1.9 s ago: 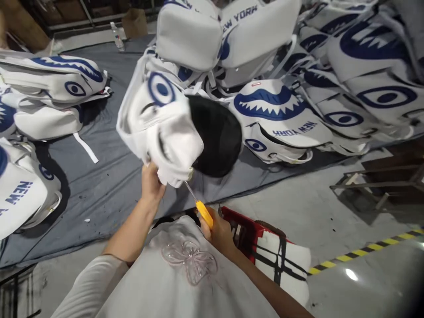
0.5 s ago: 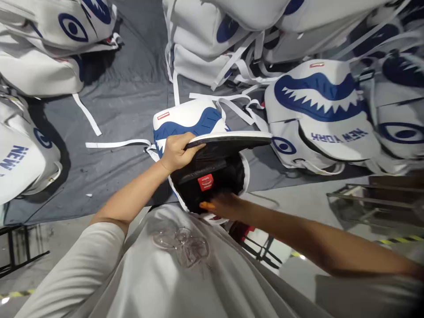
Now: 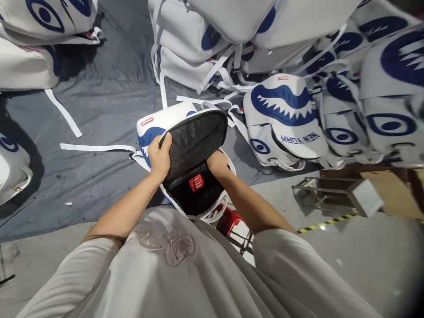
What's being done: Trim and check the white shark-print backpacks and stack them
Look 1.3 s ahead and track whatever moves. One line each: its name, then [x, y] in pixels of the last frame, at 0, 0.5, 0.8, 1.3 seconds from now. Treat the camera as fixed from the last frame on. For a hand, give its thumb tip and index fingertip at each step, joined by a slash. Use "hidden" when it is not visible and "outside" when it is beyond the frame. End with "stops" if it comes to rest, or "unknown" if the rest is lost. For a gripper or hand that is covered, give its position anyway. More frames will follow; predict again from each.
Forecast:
orange air blow gun: hidden [203, 184] [204, 171] [202, 172]
white shark-print backpack: [184, 157] [188, 155] [202, 150] [204, 149]
left hand: [175, 134]/[169, 148] [193, 144]/[181, 156] [187, 137]/[173, 150] [201, 132]/[186, 141]

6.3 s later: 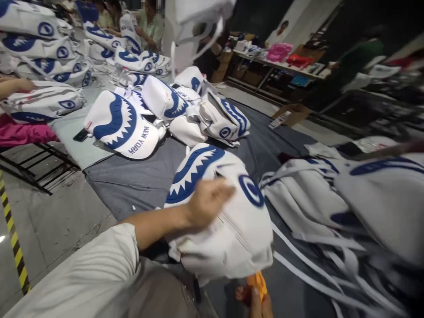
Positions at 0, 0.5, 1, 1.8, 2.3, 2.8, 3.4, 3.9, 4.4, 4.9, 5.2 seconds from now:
orange air blow gun: hidden outside [239, 244] [279, 267] [312, 282] outside outside [232, 297] [233, 314] outside outside
white shark-print backpack: [222, 212] [216, 230] [212, 234] [212, 223] [219, 225] [224, 232] [225, 229] [239, 226] [241, 229] [241, 233] [243, 231]
left hand: [223, 177]/[226, 190] [173, 203]/[168, 193] [183, 218]/[186, 215] [217, 285]/[224, 260] [219, 268]/[228, 251] [181, 213]/[178, 216] [185, 222]/[192, 225] [198, 211]/[213, 231] [200, 210]/[216, 225] [202, 265]/[208, 241] [201, 272]/[217, 262]

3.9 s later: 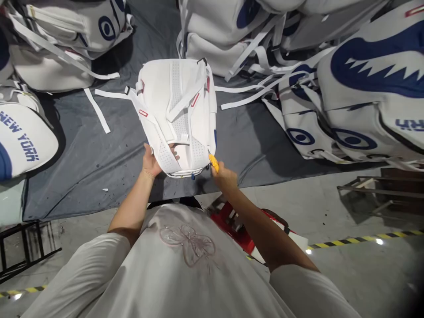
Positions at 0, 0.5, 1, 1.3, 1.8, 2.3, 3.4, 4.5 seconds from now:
orange air blow gun: [213, 163] [218, 170] [206, 200] [205, 195] [219, 180] [190, 172] [209, 198] [201, 201]
white shark-print backpack: [178, 117] [178, 117] [179, 120] [181, 116] [180, 116] [181, 118] [185, 114] [151, 151]
left hand: [143, 141]/[169, 142] [140, 139]/[164, 135] [177, 170]/[167, 152] [184, 173]/[187, 156] [195, 173]/[196, 178] [164, 179]/[163, 182] [193, 175]/[201, 161] [177, 223]/[177, 206]
right hand: [212, 166]/[219, 167] [217, 178]/[220, 177] [204, 206]/[207, 204] [203, 200]/[202, 200] [210, 185]/[209, 178] [202, 176]/[193, 168] [208, 203]/[212, 204] [200, 205]/[201, 205]

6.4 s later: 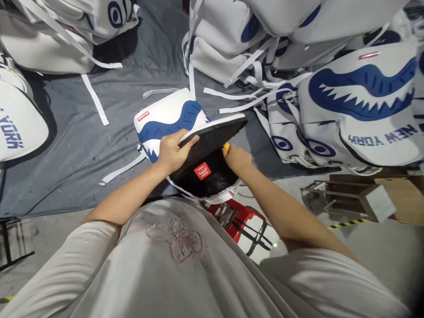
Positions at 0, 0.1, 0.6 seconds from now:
orange air blow gun: hidden [236, 171] [191, 171]
white shark-print backpack: [187, 146] [182, 144] [198, 136]
left hand: [198, 135]/[189, 144] [189, 128]/[184, 137] [210, 130]/[199, 136]

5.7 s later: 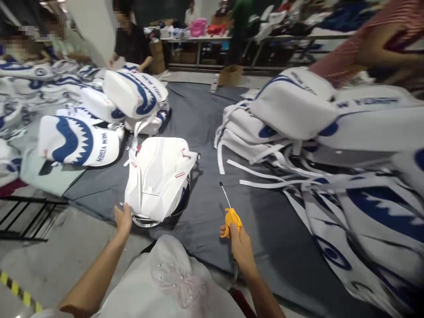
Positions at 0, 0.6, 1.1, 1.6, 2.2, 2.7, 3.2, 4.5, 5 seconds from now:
orange air blow gun: [231, 220] [195, 206] [176, 190] [180, 178] [227, 206] [233, 183] [219, 245] [212, 248] [187, 257]
white shark-print backpack: [159, 179] [164, 188] [160, 187] [168, 185] [181, 178] [186, 177] hidden [191, 175] [188, 177]
left hand: [130, 195]/[123, 196] [139, 201]/[138, 186] [139, 186]/[145, 183] [152, 189]/[153, 186] [193, 217]/[192, 202] [195, 204]/[194, 192] unknown
right hand: [230, 220]/[223, 225] [190, 203]/[192, 201] [174, 185]/[179, 190] [175, 179]/[181, 184] [225, 203]/[227, 207] [231, 188]/[235, 191] [216, 248]/[221, 252] [208, 256]/[213, 258] [183, 260]/[188, 262]

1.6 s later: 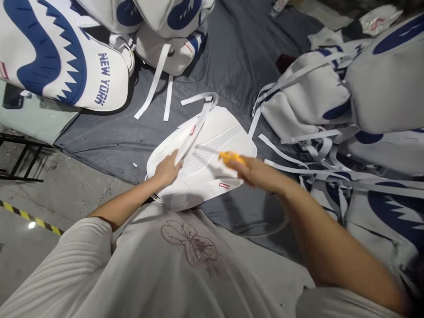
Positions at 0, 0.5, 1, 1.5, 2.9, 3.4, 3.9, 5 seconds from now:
orange air blow gun: [231, 160] [284, 203] [294, 175] [250, 227] [234, 224] [209, 228] [221, 241] [235, 251]
white shark-print backpack: [201, 159] [220, 155] [225, 154] hidden [236, 153] [235, 156] [240, 154] [242, 173]
left hand: [181, 161]/[178, 157] [228, 200]/[226, 183] [228, 185]/[228, 171] unknown
right hand: [226, 160]/[227, 166] [289, 202]/[279, 201] [293, 182]/[288, 182] [249, 231]/[248, 231] [231, 231]/[232, 230] [207, 231]/[208, 231] [219, 244]/[217, 234] [236, 254]/[228, 242]

